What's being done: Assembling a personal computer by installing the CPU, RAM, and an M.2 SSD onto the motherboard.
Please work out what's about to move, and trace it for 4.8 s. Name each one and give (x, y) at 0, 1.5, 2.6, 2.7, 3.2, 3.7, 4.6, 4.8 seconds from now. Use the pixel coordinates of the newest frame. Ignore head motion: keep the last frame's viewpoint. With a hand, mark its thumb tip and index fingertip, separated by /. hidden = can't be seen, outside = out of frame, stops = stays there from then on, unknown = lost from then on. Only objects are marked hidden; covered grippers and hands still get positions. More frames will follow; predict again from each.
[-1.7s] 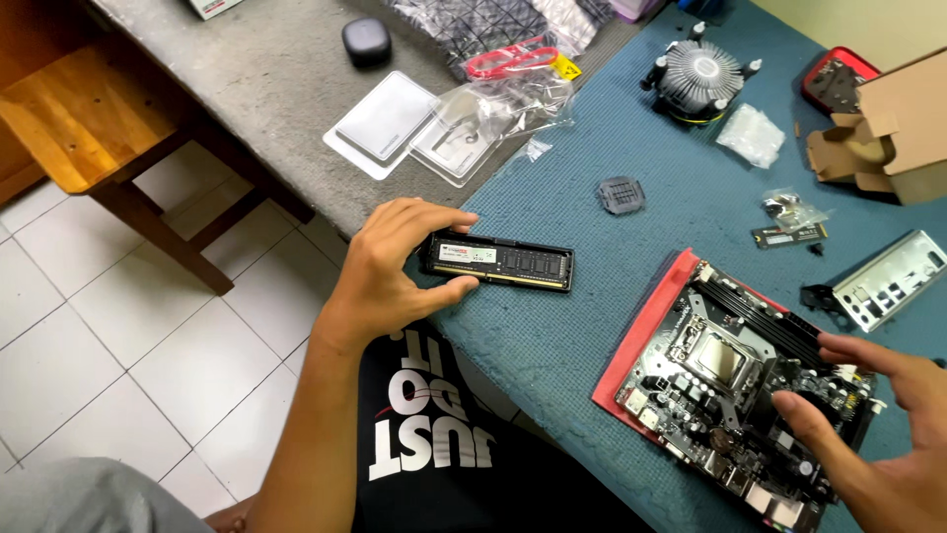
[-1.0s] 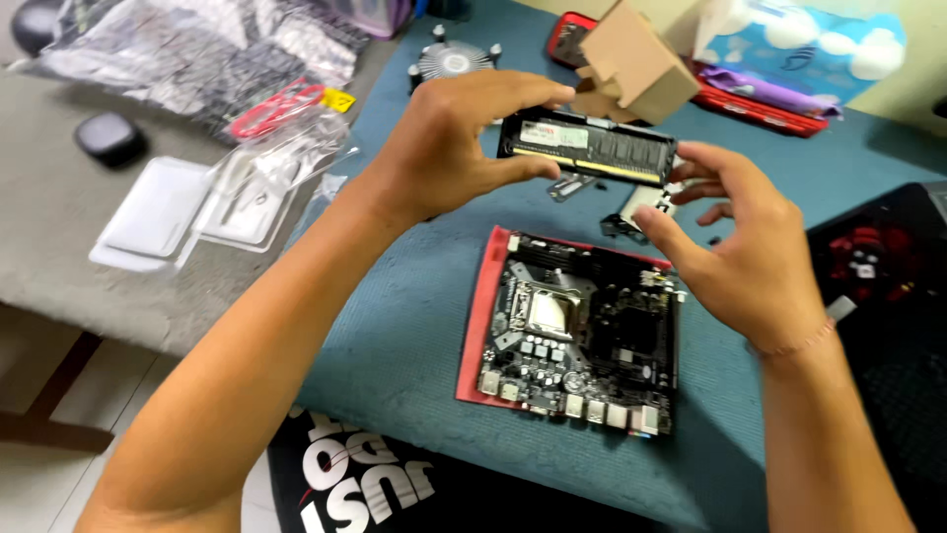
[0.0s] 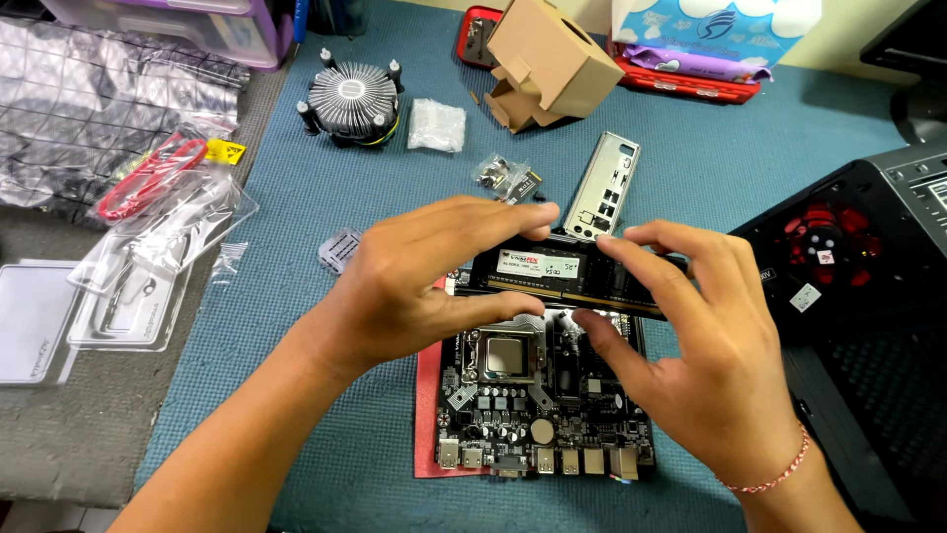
black RAM stick with white label: (574, 277) (550, 272) (558, 306) (555, 298) (561, 274) (586, 275) (569, 268) (564, 267)
black plastic RAM tray: (570, 272) (540, 274) (547, 308) (544, 301) (551, 278) (580, 271) (564, 262) (560, 262)
left hand: (541, 304)/(547, 213) (545, 316)/(544, 180) (545, 316)/(568, 205) (543, 308)/(561, 195) (539, 295)/(546, 195) (546, 298)/(536, 229) (488, 219)/(514, 190) (487, 217)/(494, 188)
right hand: (587, 308)/(608, 239) (559, 322)/(563, 280) (570, 305)/(583, 314) (573, 299)/(573, 306) (603, 270)/(597, 246) (593, 284)/(583, 252) (578, 268)/(581, 260) (547, 299)/(580, 257)

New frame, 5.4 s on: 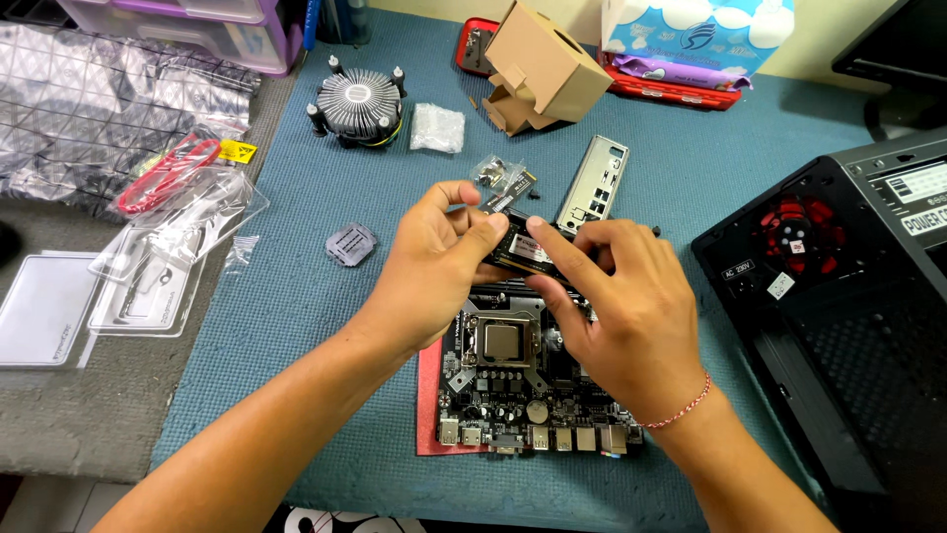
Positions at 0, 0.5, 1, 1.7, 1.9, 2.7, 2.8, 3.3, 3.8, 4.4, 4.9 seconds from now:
black RAM stick with white label: (553, 262) (559, 274) (562, 290) (650, 233) (627, 242) (541, 239) (533, 233) (532, 263) (530, 266) (605, 166) (573, 190)
black plastic RAM tray: (545, 258) (542, 269) (544, 284) (369, 180) (362, 199) (353, 213) stops
left hand: (500, 216)/(484, 205) (507, 229)/(479, 217) (507, 228)/(473, 218) (300, 130)/(280, 116) (292, 156)/(280, 139) (484, 202)/(491, 201) (474, 198)/(481, 199) (468, 254)/(473, 255) (477, 256)/(476, 260) (465, 265)/(465, 253) (465, 271)/(462, 260)
right hand: (537, 272)/(535, 225) (546, 288)/(526, 238) (554, 282)/(553, 275) (693, 212)/(669, 216) (668, 217)/(652, 217) (582, 265)/(582, 245) (588, 259)/(584, 237) (597, 256)/(590, 243) (599, 261)/(595, 256) (675, 226)/(665, 212) (622, 236)/(614, 229)

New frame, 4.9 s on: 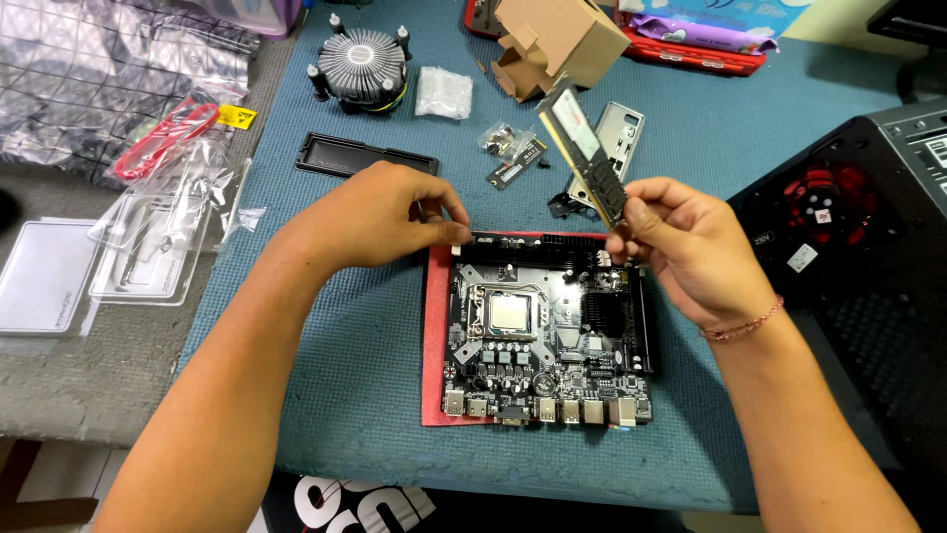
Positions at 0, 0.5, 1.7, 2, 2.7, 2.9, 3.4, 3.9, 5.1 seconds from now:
black RAM stick with white label: (583, 155) (564, 192) (554, 208) (549, 215) (529, 238) (530, 236) (531, 238) (532, 238) (530, 246)
left hand: (469, 238)/(465, 228) (463, 242)/(458, 238) (461, 221)/(460, 224) (480, 243)/(470, 208) (461, 223)/(468, 227) (463, 221)/(470, 227) (461, 226)/(471, 230) (460, 227)/(470, 230) (469, 231)/(478, 230)
right hand: (633, 203)/(625, 197) (638, 206)/(632, 202) (631, 213)/(628, 206) (627, 216)/(622, 211) (607, 234)/(598, 227) (609, 235)/(599, 228) (608, 239)/(598, 233) (609, 238)/(601, 233) (598, 244)/(593, 243)

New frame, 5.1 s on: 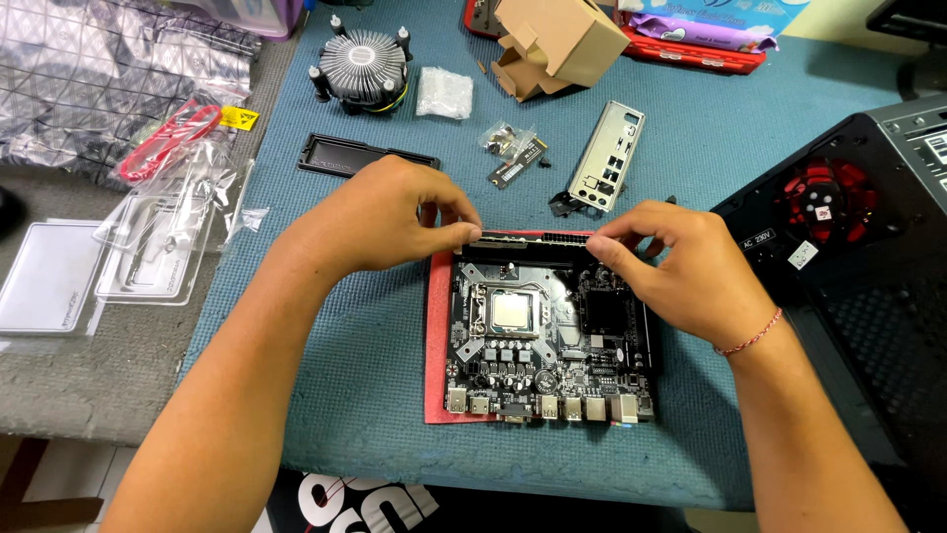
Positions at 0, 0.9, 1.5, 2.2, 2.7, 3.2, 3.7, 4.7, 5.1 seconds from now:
black RAM stick with white label: (531, 244) (531, 244) (532, 246) (532, 244) (538, 234) (535, 241) (533, 246) (530, 234) (549, 202)
left hand: (470, 230)/(479, 229) (468, 235)/(464, 251) (494, 236)/(478, 244) (475, 236)/(471, 237) (487, 226)/(474, 228) (484, 237)/(473, 238) (485, 245)/(474, 247) (450, 252)/(456, 245) (454, 254)/(452, 251)
right hand: (599, 242)/(594, 241) (592, 244)/(583, 238) (580, 243)/(583, 232) (592, 249)/(590, 245) (598, 239)/(596, 234) (597, 246)/(596, 240) (595, 252)/(594, 246) (598, 236)/(588, 230) (618, 217)/(614, 215)

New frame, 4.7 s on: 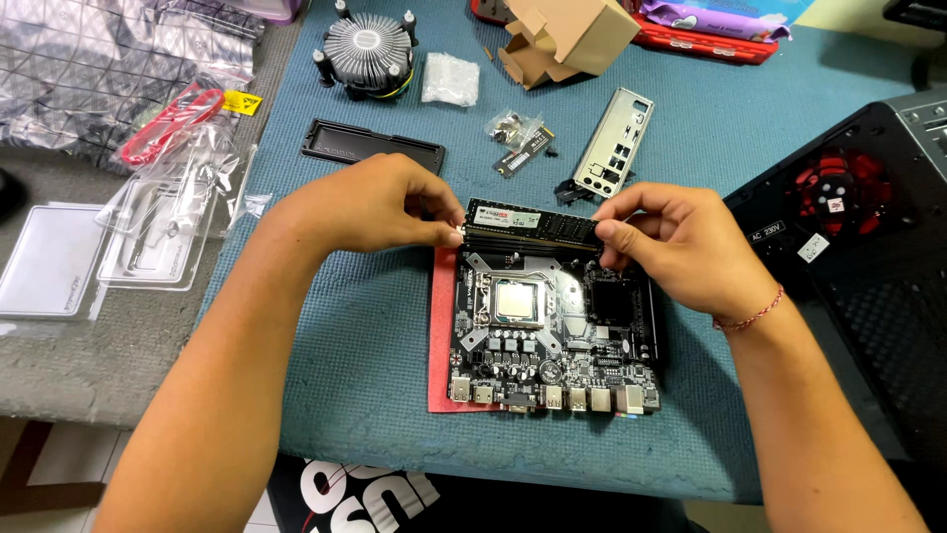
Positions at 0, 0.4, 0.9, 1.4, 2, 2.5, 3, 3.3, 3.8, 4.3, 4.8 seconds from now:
black RAM stick with white label: (534, 224) (554, 191) (533, 223) (537, 235) (536, 235) stops
left hand: (453, 240)/(460, 233) (457, 242)/(455, 239) (489, 219)/(488, 212) (486, 234)/(482, 231) (480, 238)/(479, 233) (483, 233)/(473, 237) (477, 229)/(480, 231) (480, 231)/(484, 235) (501, 231)/(486, 226) stops
right hand: (603, 226)/(593, 220) (624, 207)/(620, 205) (598, 225)/(594, 223) (600, 239)/(597, 230) (600, 241)/(596, 232) (592, 255)/(588, 245) (592, 241)/(592, 233) (590, 241)/(589, 237) (589, 237)/(588, 228) (583, 239)/(591, 233) (580, 242)/(586, 246)

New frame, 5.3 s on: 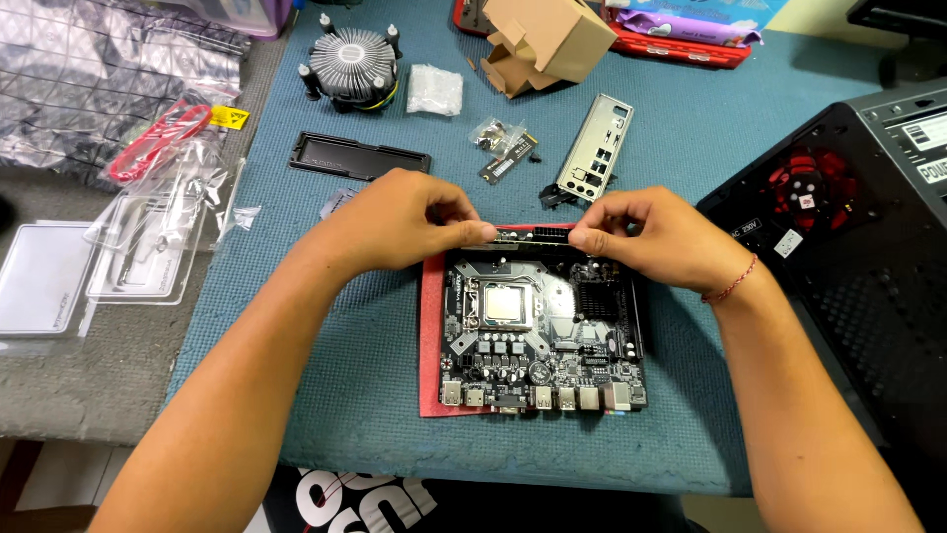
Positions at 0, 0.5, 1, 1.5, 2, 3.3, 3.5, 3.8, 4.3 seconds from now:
black RAM stick with white label: (524, 246) (532, 227) (536, 211) (529, 218) (522, 240) stops
left hand: (488, 238)/(476, 235) (478, 235)/(464, 232) (480, 209)/(469, 209) (479, 217)/(466, 216) (474, 245)/(467, 242) (479, 244)/(474, 242) (478, 244)/(478, 241) (504, 242)/(502, 233) (501, 238)/(501, 223)
right hand: (574, 244)/(579, 249) (592, 231)/(593, 226) (604, 210)/(603, 208) (597, 220)/(594, 216) (584, 246)/(581, 243) (584, 253)/(575, 249) (564, 250)/(561, 233) (525, 238)/(527, 230) (524, 241)/(523, 224)

